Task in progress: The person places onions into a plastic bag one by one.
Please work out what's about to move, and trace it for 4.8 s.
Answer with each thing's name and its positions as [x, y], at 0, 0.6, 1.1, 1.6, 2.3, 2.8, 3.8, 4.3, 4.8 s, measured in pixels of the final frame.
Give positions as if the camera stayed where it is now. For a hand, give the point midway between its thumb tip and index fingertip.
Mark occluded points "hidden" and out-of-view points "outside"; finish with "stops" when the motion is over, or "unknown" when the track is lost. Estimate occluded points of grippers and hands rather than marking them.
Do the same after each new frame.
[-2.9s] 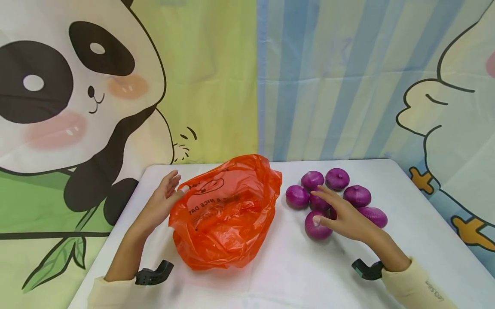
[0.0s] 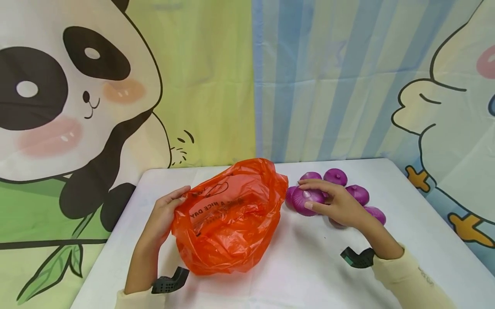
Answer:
purple onion: [308, 200] [286, 184] [269, 179] [256, 171] [232, 177] [222, 193] [226, 205] [227, 207] [232, 207]
left hand: [184, 192] [185, 193] [184, 192] [185, 192] [186, 192] [190, 193] [193, 194] stops
right hand: [302, 198] [281, 181] [264, 175] [250, 167] [223, 172] [213, 192] [214, 205] [215, 206] [219, 207]

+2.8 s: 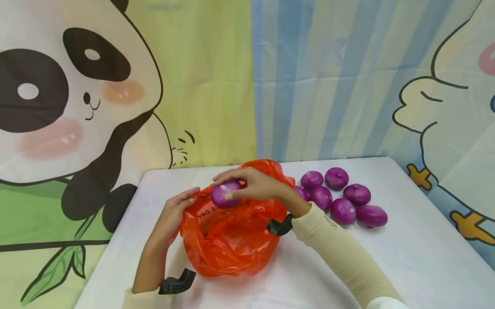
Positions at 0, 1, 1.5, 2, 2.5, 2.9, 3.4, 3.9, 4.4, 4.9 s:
purple onion: [227, 194] [230, 206] [230, 207] [235, 207] [239, 214] stops
right hand: [217, 193] [218, 206] [218, 207] [223, 208] [225, 209] [226, 207] [241, 195] [262, 190] [288, 183] [303, 194]

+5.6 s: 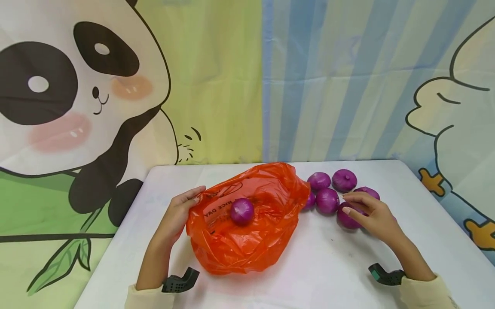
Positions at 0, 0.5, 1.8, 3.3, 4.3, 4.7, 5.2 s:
purple onion: [349, 215] [349, 215] [337, 216] [340, 210] [321, 203] [308, 198] [304, 199]
right hand: [344, 205] [353, 210] [328, 217] [330, 211] [315, 195] [306, 191] [306, 187]

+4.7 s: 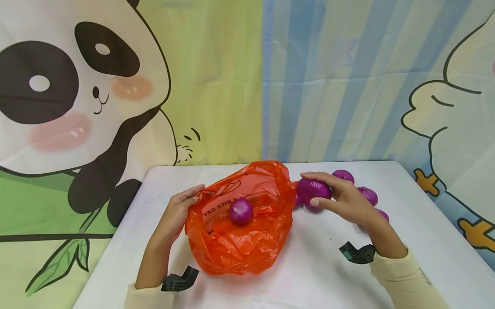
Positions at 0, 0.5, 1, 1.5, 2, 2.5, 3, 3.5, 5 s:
purple onion: [314, 191] [312, 188] [298, 177] [272, 175] [255, 180] [251, 186] [242, 194] [225, 203] [218, 225]
right hand: [306, 190] [305, 186] [291, 176] [263, 172] [244, 179] [240, 187] [229, 196] [212, 205] [211, 215]

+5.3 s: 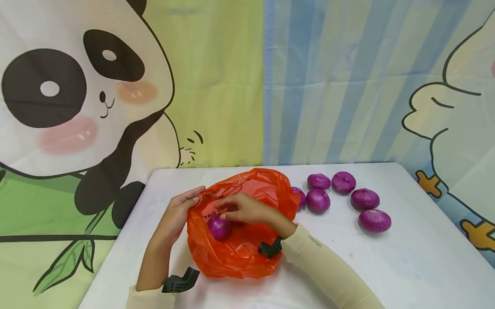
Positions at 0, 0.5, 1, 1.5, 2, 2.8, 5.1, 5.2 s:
right hand: [214, 214] [223, 218] [235, 216] [251, 209] [277, 186] [297, 174] [283, 193] [284, 189]

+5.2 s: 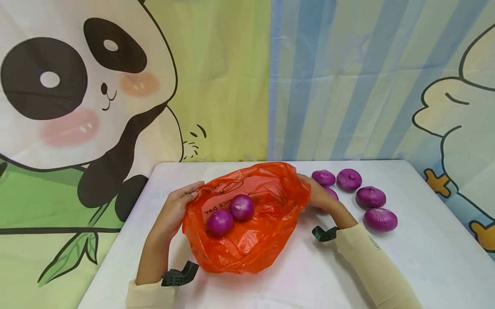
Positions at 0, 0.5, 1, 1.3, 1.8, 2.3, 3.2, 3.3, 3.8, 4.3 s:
purple onion: hidden [306, 174] [305, 161] [304, 155] [294, 148] [278, 147] [242, 180] [238, 186] [231, 201] [236, 200]
right hand: [288, 186] [297, 173] [299, 159] [298, 151] [288, 144] [271, 144] [234, 181] [230, 186] [222, 201] [224, 201]

